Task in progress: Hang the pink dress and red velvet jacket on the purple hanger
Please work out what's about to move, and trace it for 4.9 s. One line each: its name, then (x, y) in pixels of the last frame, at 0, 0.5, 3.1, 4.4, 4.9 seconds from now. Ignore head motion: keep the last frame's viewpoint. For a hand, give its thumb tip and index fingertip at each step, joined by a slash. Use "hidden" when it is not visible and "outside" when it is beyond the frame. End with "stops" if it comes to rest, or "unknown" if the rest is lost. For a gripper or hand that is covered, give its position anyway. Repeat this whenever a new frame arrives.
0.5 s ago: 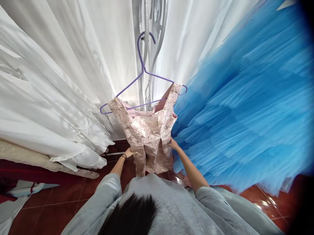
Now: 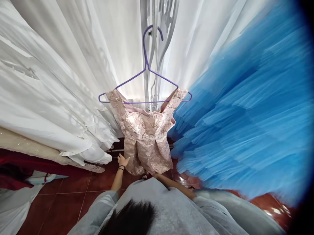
pink brocade dress: (147, 136) (147, 136) (147, 136) (147, 154) (146, 148)
red velvet jacket: hidden (149, 171) (155, 161) hidden hidden
left hand: (130, 157)/(125, 153) (146, 168)/(146, 162) (120, 138)/(123, 140) (133, 148)/(142, 139) unknown

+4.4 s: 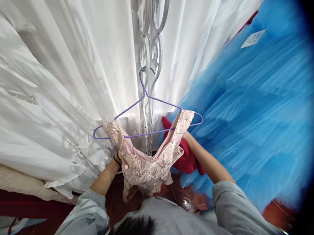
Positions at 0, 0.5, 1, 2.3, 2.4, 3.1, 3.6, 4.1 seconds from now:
pink brocade dress: (147, 172) (145, 166) (144, 161) (159, 163) stops
red velvet jacket: hidden hidden (132, 132) (135, 129) (135, 129) (137, 124) (147, 126) (142, 131)

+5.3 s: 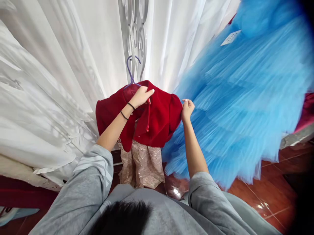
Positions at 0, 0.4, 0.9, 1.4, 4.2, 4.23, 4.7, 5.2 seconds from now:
pink brocade dress: (142, 163) (142, 163) (142, 163) (142, 163) (134, 142) (134, 142) (131, 138) (134, 139)
red velvet jacket: (142, 116) (140, 116) (141, 118) (139, 115) hidden hidden hidden (134, 174)
left hand: (152, 92)/(148, 98) (140, 111)/(140, 110) (137, 109)/(139, 111) (147, 111)/(145, 114) (109, 143)/(114, 141) (109, 143)/(114, 141) (92, 123)/(105, 124) (101, 106)/(103, 108)
right hand: (183, 100)/(178, 103) (154, 138)/(153, 136) (136, 142)/(137, 142) (154, 140)/(155, 144) unknown

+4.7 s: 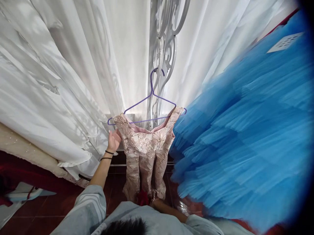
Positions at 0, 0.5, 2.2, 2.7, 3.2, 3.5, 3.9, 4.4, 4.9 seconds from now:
pink brocade dress: (146, 151) (149, 153) (143, 183) (144, 182) (145, 182) (138, 165) (133, 163) (143, 155) (152, 155)
left hand: (110, 129)/(121, 130) (120, 115)/(121, 116) unknown

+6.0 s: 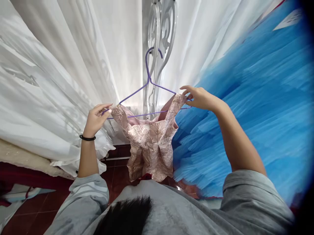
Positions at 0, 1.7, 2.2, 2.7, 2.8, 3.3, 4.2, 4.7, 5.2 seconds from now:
red velvet jacket: (146, 177) (146, 177) (147, 179) (147, 180) (148, 176) (149, 164) (167, 155) (137, 160) (139, 169)
left hand: (112, 111)/(113, 106) (107, 126)/(104, 122) unknown
right hand: (182, 102)/(179, 97) (164, 153)/(161, 152) unknown

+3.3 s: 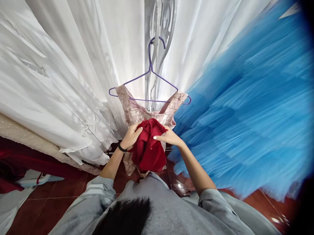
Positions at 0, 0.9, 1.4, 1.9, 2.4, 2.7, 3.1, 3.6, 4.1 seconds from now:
pink brocade dress: (147, 117) (147, 117) (147, 117) (147, 117) (147, 117) (147, 117) (147, 117) (138, 135) (140, 130)
red velvet jacket: (149, 145) (166, 139) (138, 142) (139, 145) (137, 148) (138, 149) (108, 149) (80, 125) (114, 100)
left hand: (144, 126)/(146, 126) (140, 135)/(140, 137) (129, 114)/(132, 114) (109, 117)/(109, 120) (114, 127)/(113, 128) (122, 123)/(122, 122) (81, 120)/(83, 122) (83, 88)/(74, 85) (129, 76)/(128, 79)
right hand: (152, 135)/(150, 128) (204, 99)/(200, 96) (153, 137)/(152, 129) (156, 130)/(154, 127) (170, 131)/(164, 129) (165, 131)/(159, 129) (157, 117)/(155, 108) (168, 88)/(165, 89) (165, 90)/(162, 94)

